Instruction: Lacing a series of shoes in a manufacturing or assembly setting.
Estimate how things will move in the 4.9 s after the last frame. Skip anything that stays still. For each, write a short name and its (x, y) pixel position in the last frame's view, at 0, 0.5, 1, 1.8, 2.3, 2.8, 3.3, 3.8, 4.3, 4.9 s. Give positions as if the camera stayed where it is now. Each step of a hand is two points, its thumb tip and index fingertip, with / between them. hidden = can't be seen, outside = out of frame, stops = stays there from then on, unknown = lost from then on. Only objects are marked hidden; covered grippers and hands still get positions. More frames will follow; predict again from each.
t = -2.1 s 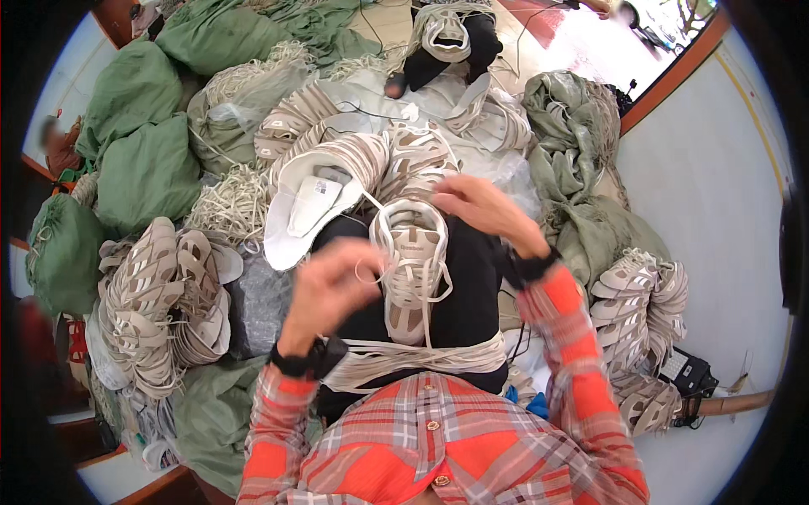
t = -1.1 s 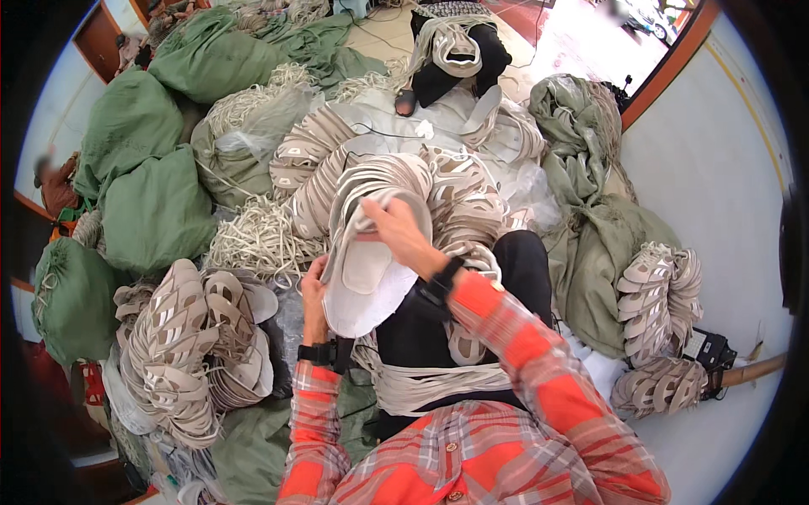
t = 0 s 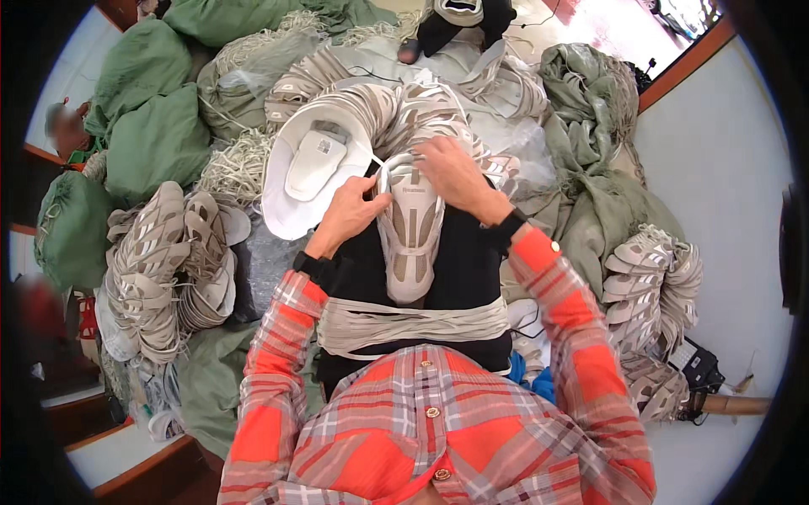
cream flat shoelace: hidden hidden (406, 306) (347, 291) (389, 298) (418, 302) (292, 351) (492, 265) stops
left hand: (388, 195)/(384, 183) (382, 205)/(378, 181) (387, 279)/(387, 258) (120, 253)/(125, 236) (85, 258)/(88, 228) (85, 313)/(81, 307) (207, 244)/(207, 238) (410, 263)/(392, 249) unknown
right hand: (414, 174)/(414, 161) (391, 181)/(396, 171) (438, 261)/(441, 256) (510, 310)/(506, 319) (593, 307)/(587, 311) (583, 269)/(583, 267) (525, 244)/(523, 222) (432, 255)/(430, 244) (434, 245)/(435, 245) (430, 247)/(431, 246)

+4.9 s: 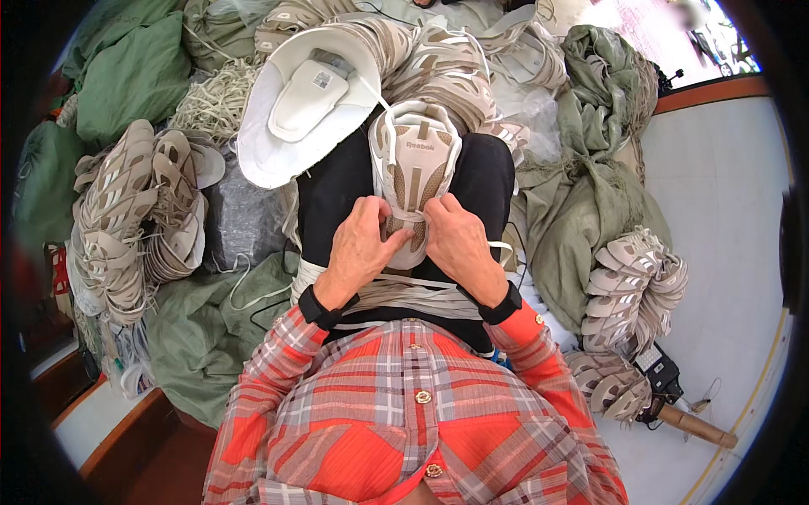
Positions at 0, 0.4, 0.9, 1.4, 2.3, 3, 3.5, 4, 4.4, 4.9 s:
cream flat shoelace: (501, 246) (491, 243) (498, 245) (496, 242) (483, 247) (435, 222) (454, 229) (429, 214) (377, 214) (438, 214)
left hand: (407, 234)/(384, 215) (405, 234)/(387, 215) (405, 238)/(385, 219) (405, 239)/(385, 220) (399, 225)/(395, 208) (294, 180)/(295, 177) (156, 130)/(152, 106) (57, 276)/(55, 251) (498, 194)/(497, 210) (327, 219)/(325, 224)
right hand: (429, 218)/(431, 217) (411, 229)/(413, 217) (434, 220)/(435, 218) (427, 224)/(427, 214) (410, 222)/(411, 214) (510, 272)/(508, 270) (604, 288)/(593, 269) (598, 252)/(595, 251) (507, 235)/(504, 235) (631, 184)/(629, 154)

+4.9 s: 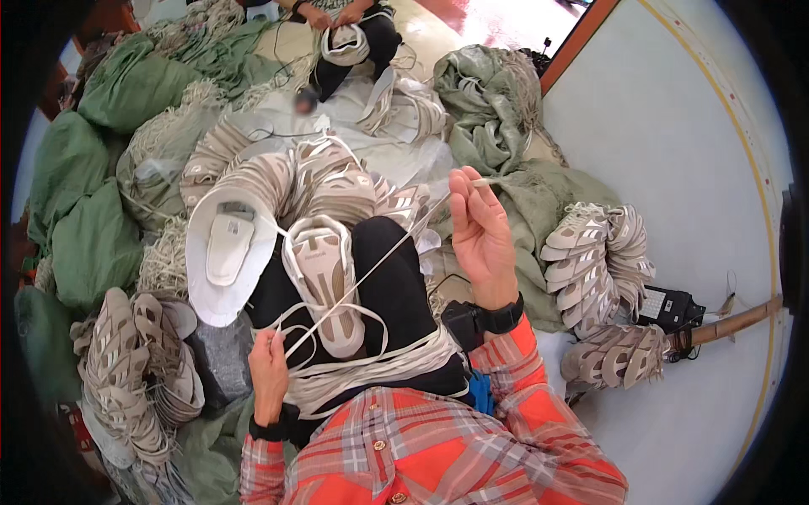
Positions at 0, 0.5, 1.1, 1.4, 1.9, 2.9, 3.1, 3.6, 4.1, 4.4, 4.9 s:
cream flat shoelace: (341, 303) (272, 328) (269, 330) (302, 349) (298, 357) (293, 376) (325, 319) (352, 304) (347, 305) stops
left hand: (278, 335)/(280, 339) (339, 290)/(344, 282) (342, 308)/(340, 302) (242, 307)/(224, 289) (331, 314)/(326, 304) (89, 344)/(99, 362) (143, 389)/(151, 394) (341, 303)/(346, 292) (342, 308)/(351, 295) (341, 299)/(347, 301) (321, 262)/(321, 250)
right hand: (480, 196)/(468, 172) (349, 284)/(344, 276) (338, 295)/(337, 293) (425, 141)/(384, 150) (171, 334)/(172, 298) (634, 242)/(628, 207) (627, 230)/(620, 214) (364, 301)/(363, 300) (357, 299)/(356, 300) (362, 302)/(358, 304) (371, 299)/(370, 298)

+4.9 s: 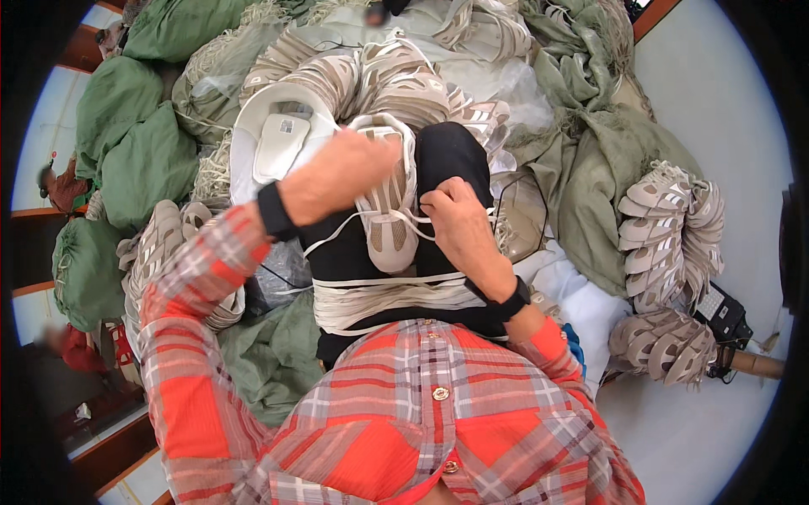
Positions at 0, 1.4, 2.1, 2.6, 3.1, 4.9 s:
beige Reebok shoe upper: (387, 196) (380, 193) (380, 193) (380, 193) (376, 186) (389, 170)
cream flat shoelace: (394, 215) (374, 214) (311, 258) (312, 309) (383, 228) (413, 237)
left hand: (377, 166)/(377, 152) (303, 195)/(302, 175) (212, 325)/(213, 330) (193, 345)/(197, 341) (354, 225)/(358, 225) (392, 226)/(384, 230)
right hand: (428, 213)/(428, 212) (365, 111)/(362, 126) (434, 182)/(444, 187) (454, 268)/(450, 262) (383, 195)/(381, 197) (407, 215)/(421, 222)

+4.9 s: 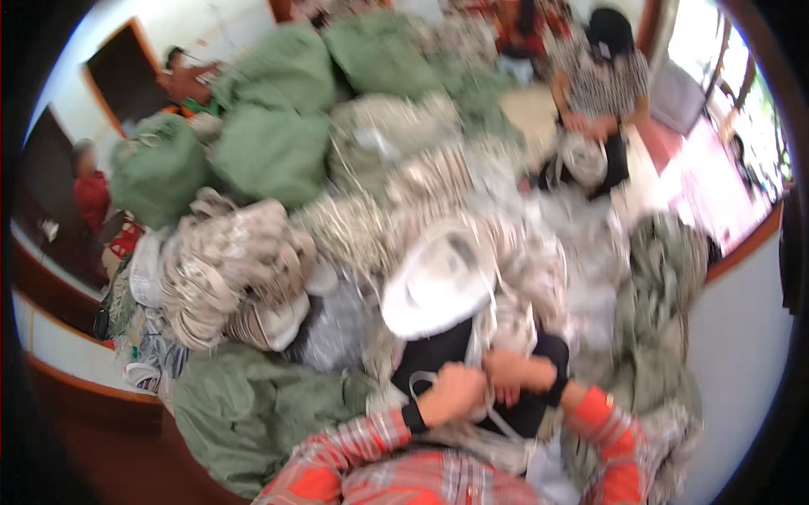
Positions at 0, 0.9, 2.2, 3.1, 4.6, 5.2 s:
beige Reebok shoe upper: (503, 347) (501, 365) (497, 357) (494, 354) (493, 362) (489, 363)
cream flat shoelace: (488, 401) (442, 361) (510, 382) (493, 385) (492, 372) (430, 346)
left hand: (477, 386)/(469, 384) (322, 318)/(323, 270) (508, 367)/(495, 361) (500, 380)/(502, 374) (480, 359)/(475, 369) unknown
right hand: (495, 385)/(499, 394) (542, 338)/(534, 334) (701, 433)/(707, 423) (504, 385)/(506, 381) (515, 378)/(521, 385) (502, 389)/(508, 378)

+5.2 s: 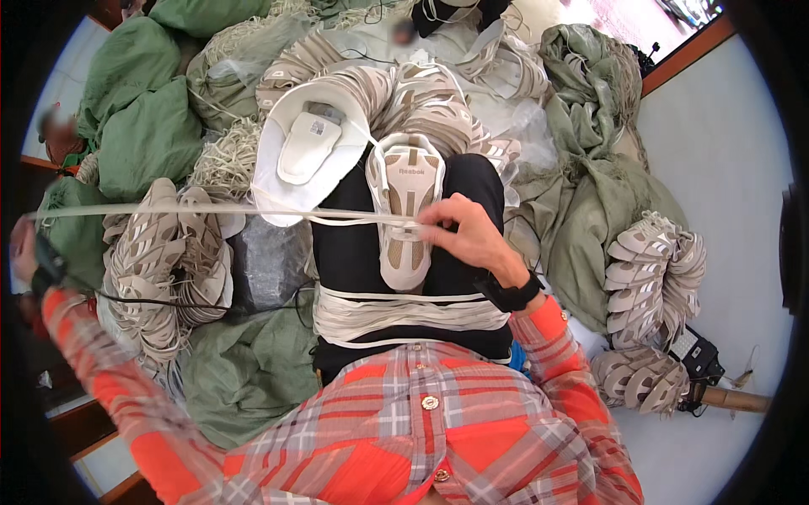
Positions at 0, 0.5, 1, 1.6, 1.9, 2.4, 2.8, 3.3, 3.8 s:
beige Reebok shoe upper: (407, 210) (415, 201) (416, 199) (408, 188) (424, 210) (413, 205) stops
cream flat shoelace: (329, 215) (347, 219) (390, 221) (390, 209) (409, 225) (384, 205) (405, 218) (434, 207) (421, 216)
right hand: (432, 233)/(435, 219) (350, 268)/(356, 261) (409, 218)/(409, 203) (404, 198)/(395, 202) (416, 218)/(417, 223) (486, 140)/(484, 143) (610, 161)/(608, 168) (734, 238)/(730, 232) (750, 272)/(748, 267)

